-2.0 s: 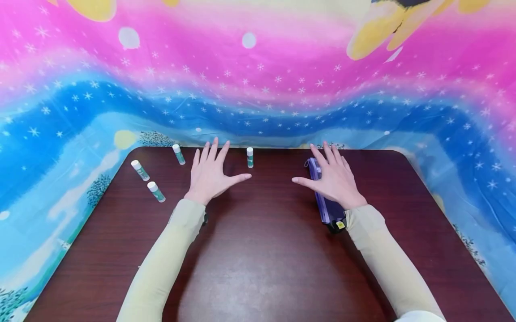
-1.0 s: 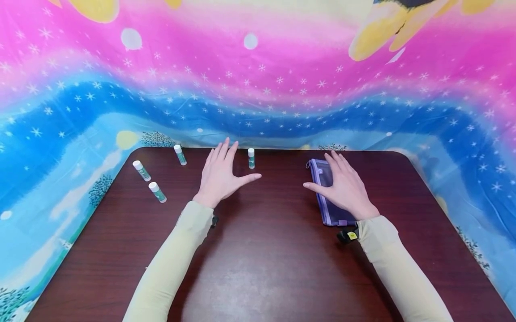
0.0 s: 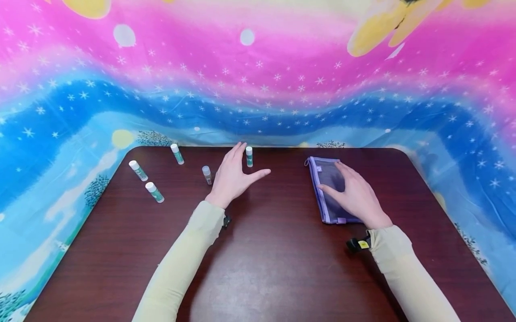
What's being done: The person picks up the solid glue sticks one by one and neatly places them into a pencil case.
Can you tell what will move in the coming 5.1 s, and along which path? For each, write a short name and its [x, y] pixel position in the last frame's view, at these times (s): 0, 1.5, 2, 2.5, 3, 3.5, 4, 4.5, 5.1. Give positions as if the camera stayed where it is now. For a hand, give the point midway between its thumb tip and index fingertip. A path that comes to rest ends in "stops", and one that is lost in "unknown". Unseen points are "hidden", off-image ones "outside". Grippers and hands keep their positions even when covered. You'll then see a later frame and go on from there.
green and white glue stick: [249, 157] [249, 157] [250, 155] [250, 156] [250, 157] [250, 156] [254, 158] [254, 164] [261, 167]
purple mesh pencil case: [331, 190] [331, 190] [331, 190] [332, 189] [332, 189] [326, 184] [322, 184] [318, 184] [314, 185]
left hand: [260, 155] [254, 157] [255, 157] [254, 158] [254, 159] [253, 157] [258, 159] [258, 165] [263, 168]
right hand: [332, 175] [329, 189] [325, 197] [325, 202] [329, 204] [328, 195] [324, 195] [318, 196] [314, 196]

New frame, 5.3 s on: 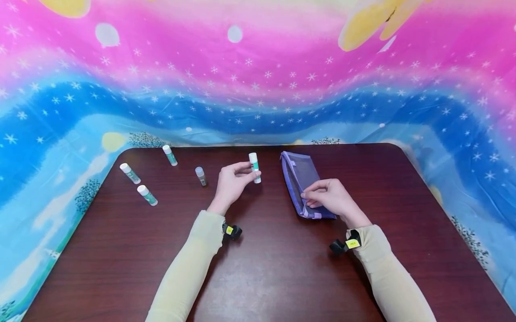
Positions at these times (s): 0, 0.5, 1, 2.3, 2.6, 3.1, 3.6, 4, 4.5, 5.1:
green and white glue stick: [255, 167] [258, 171] [261, 172] [271, 174] [273, 174] [273, 173] [274, 172] [274, 172] [275, 173] [304, 175]
left hand: [259, 168] [261, 170] [264, 171] [276, 173] stops

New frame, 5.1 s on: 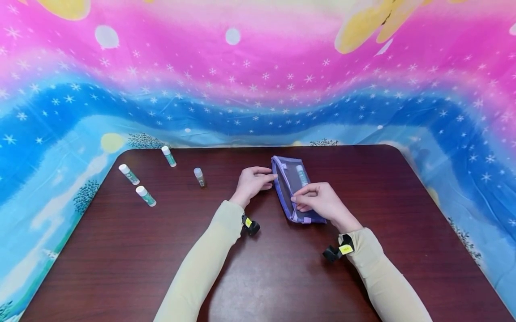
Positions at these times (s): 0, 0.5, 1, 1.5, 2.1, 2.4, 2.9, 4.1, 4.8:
left hand: [277, 173] [275, 172] [270, 173] [265, 173] [254, 170] [248, 168] [240, 165] [212, 152] [192, 154]

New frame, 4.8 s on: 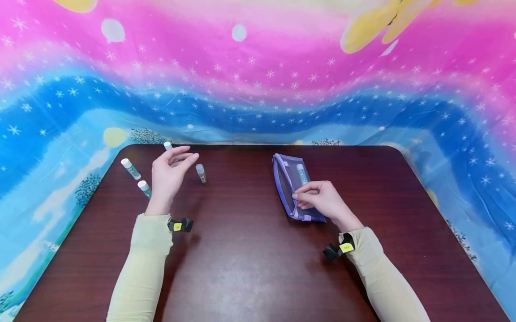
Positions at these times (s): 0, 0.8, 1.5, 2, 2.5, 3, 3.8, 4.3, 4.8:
translucent gray glue stick: [201, 174] [201, 174] [201, 174] [201, 173] [200, 172] [200, 170] [204, 168] [208, 167] [210, 166]
left hand: [195, 150] [199, 164] [203, 172] [204, 176] [204, 175] [204, 173] [208, 172] [212, 171] [216, 170]

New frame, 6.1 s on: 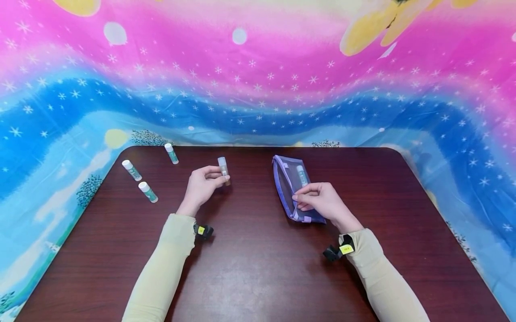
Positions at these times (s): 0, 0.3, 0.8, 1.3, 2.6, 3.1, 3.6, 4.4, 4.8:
translucent gray glue stick: [224, 170] [227, 170] [233, 172] [248, 174] [262, 180] [265, 181] [268, 181] [274, 180] [276, 179]
left hand: [229, 173] [231, 173] [238, 174] [252, 178] [267, 184] [270, 184] [273, 183] [278, 182] [279, 182]

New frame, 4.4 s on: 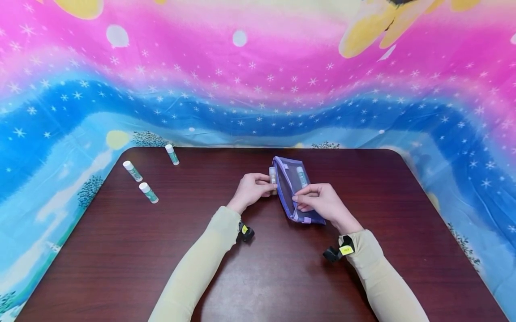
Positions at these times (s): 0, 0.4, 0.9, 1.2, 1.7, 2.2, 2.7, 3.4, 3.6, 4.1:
translucent gray glue stick: [273, 181] [275, 180] [276, 179] [297, 182] stops
left hand: [278, 183] [279, 183] [280, 182] [280, 181] [277, 180] [268, 175] [254, 173] [235, 169] [230, 168] [222, 165]

